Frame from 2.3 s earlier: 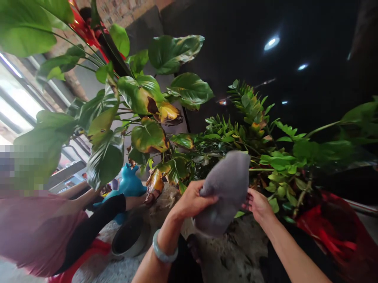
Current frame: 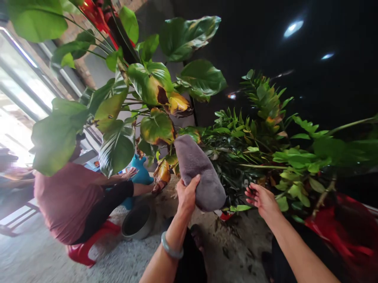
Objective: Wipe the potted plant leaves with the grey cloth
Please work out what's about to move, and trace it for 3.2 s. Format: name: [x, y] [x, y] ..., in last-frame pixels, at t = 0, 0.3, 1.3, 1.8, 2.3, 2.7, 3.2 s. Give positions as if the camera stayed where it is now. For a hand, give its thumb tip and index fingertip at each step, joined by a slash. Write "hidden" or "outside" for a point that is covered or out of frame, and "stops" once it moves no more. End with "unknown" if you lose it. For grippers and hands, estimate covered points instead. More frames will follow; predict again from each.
grey cloth: [198, 172] [233, 235] [232, 194] [231, 231] [243, 223] [258, 177] [258, 179]
left hand: [202, 177]/[199, 178] [231, 221]/[230, 212] [235, 198]/[232, 192] [227, 216]/[224, 213] [233, 210]/[235, 209] [209, 189]/[209, 189] [200, 173]/[199, 173]

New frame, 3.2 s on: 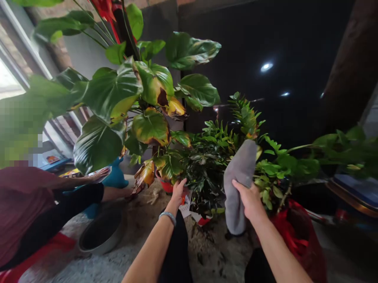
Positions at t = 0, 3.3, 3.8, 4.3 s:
grey cloth: [239, 185] [194, 203] [193, 199] [201, 207]
right hand: [231, 182]/[233, 180] [193, 190]/[191, 192] [193, 202]/[194, 198] [204, 203]/[201, 197]

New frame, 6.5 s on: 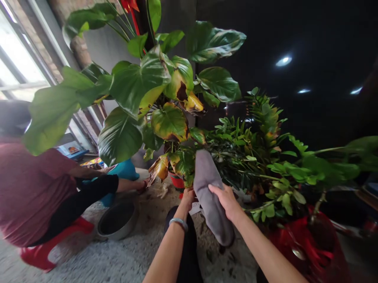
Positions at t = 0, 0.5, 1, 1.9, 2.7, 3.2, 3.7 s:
grey cloth: [211, 197] [207, 188] [211, 188] [239, 239] [252, 183] [203, 185] [208, 182]
right hand: [209, 188]/[208, 188] [207, 183]/[206, 183] [209, 184]/[208, 183] [239, 213]/[236, 213] [250, 180]/[250, 181] [203, 180]/[202, 179] [206, 184]/[204, 179]

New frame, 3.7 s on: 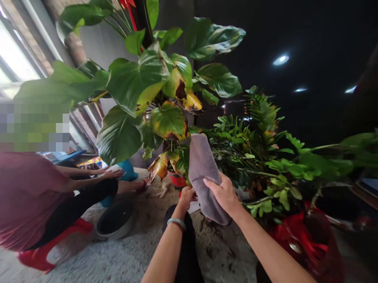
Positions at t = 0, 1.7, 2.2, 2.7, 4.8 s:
grey cloth: [207, 179] [212, 216] [217, 212] [222, 216] [211, 201]
right hand: [206, 181]/[203, 176] [208, 204]/[205, 199] [212, 196]/[210, 197] [218, 199]/[217, 201] [208, 191]/[206, 190]

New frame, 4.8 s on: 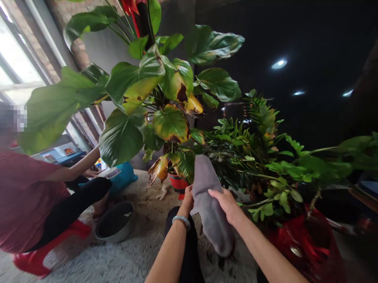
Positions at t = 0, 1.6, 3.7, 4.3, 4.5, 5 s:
grey cloth: [211, 204] [228, 241] hidden [205, 212] [203, 225] [215, 227]
right hand: [209, 194]/[207, 193] [233, 212]/[228, 210] [223, 192]/[226, 191] [223, 197]/[223, 194] [226, 199]/[227, 198] [228, 201]/[232, 202]

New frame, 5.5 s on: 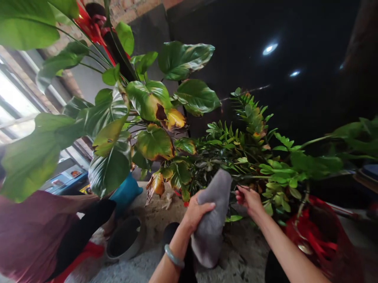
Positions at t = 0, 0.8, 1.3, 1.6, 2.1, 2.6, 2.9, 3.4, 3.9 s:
grey cloth: [211, 218] [209, 203] [220, 213] [215, 222] [210, 206] [193, 207] [191, 217] [199, 237] [202, 244]
left hand: [215, 208]/[210, 197] [211, 197]/[210, 184] [221, 209]/[220, 192] [221, 210]/[219, 195] [214, 203]/[213, 187] [194, 193]/[188, 188] [190, 202]/[184, 194] [199, 214]/[195, 208] [205, 217]/[202, 211]
right hand: [235, 186]/[238, 188] [233, 208]/[234, 213] unknown

